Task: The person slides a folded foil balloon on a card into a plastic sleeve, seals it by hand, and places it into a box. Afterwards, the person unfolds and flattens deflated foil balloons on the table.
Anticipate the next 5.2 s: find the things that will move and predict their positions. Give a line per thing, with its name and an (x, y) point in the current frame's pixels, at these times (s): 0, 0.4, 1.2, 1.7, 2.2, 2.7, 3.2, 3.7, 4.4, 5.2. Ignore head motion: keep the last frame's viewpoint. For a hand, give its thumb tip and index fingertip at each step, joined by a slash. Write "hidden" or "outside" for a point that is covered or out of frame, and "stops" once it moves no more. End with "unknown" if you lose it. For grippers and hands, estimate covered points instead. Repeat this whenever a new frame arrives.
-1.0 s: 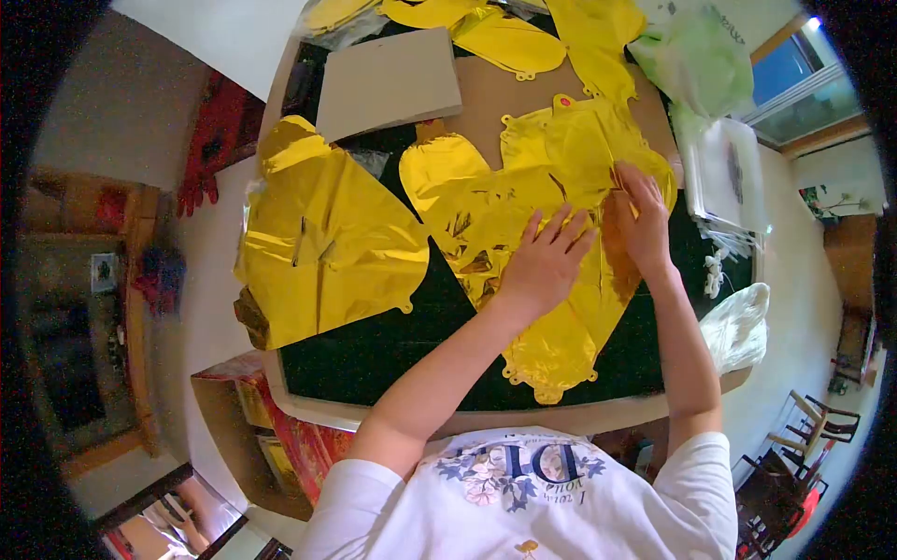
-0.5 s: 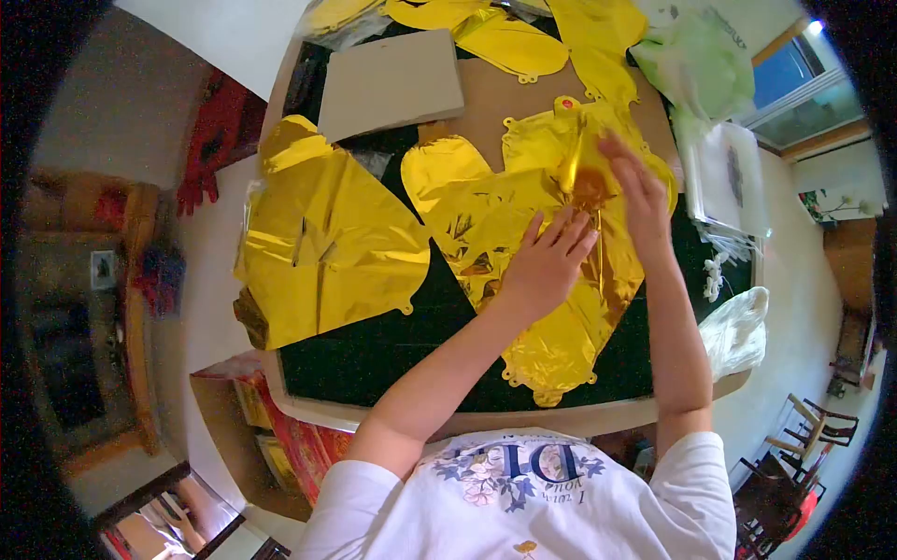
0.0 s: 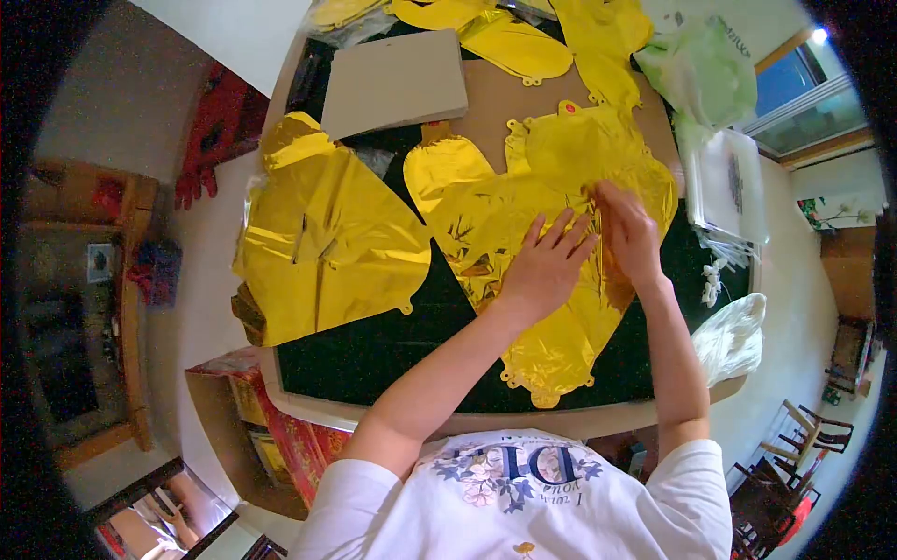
right hand: (615, 211)/(605, 183) (617, 219)/(610, 200) (618, 184)/(618, 163) (624, 210)/(621, 192) (604, 224)/(597, 198) (610, 222)/(599, 186) (585, 159)/(578, 135) (630, 126)/(637, 118) (598, 186)/(588, 159) (664, 163)/(673, 153)

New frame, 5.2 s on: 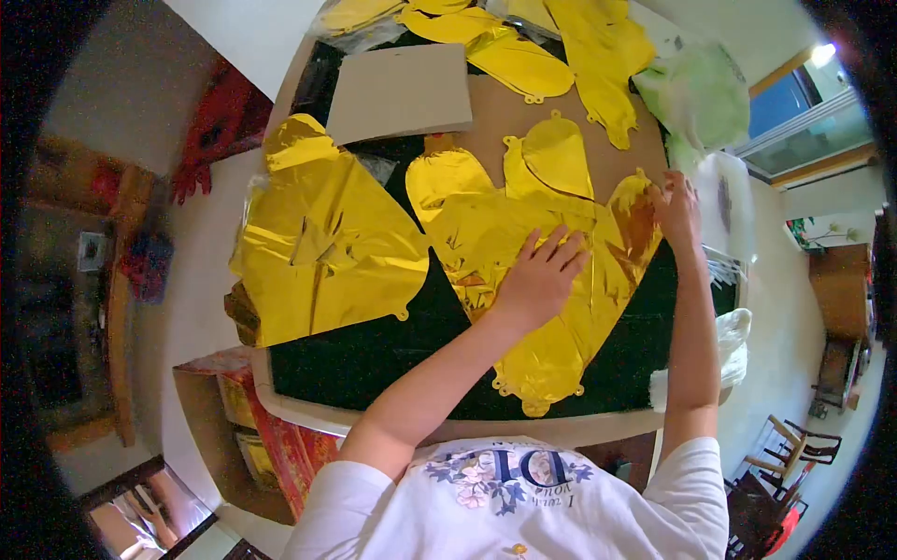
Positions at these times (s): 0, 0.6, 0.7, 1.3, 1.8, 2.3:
right hand: (656, 183)/(665, 174) (643, 242)/(646, 221) (626, 262)/(624, 235) (635, 259)/(616, 242) (599, 279)/(592, 248) (603, 244)/(596, 216)

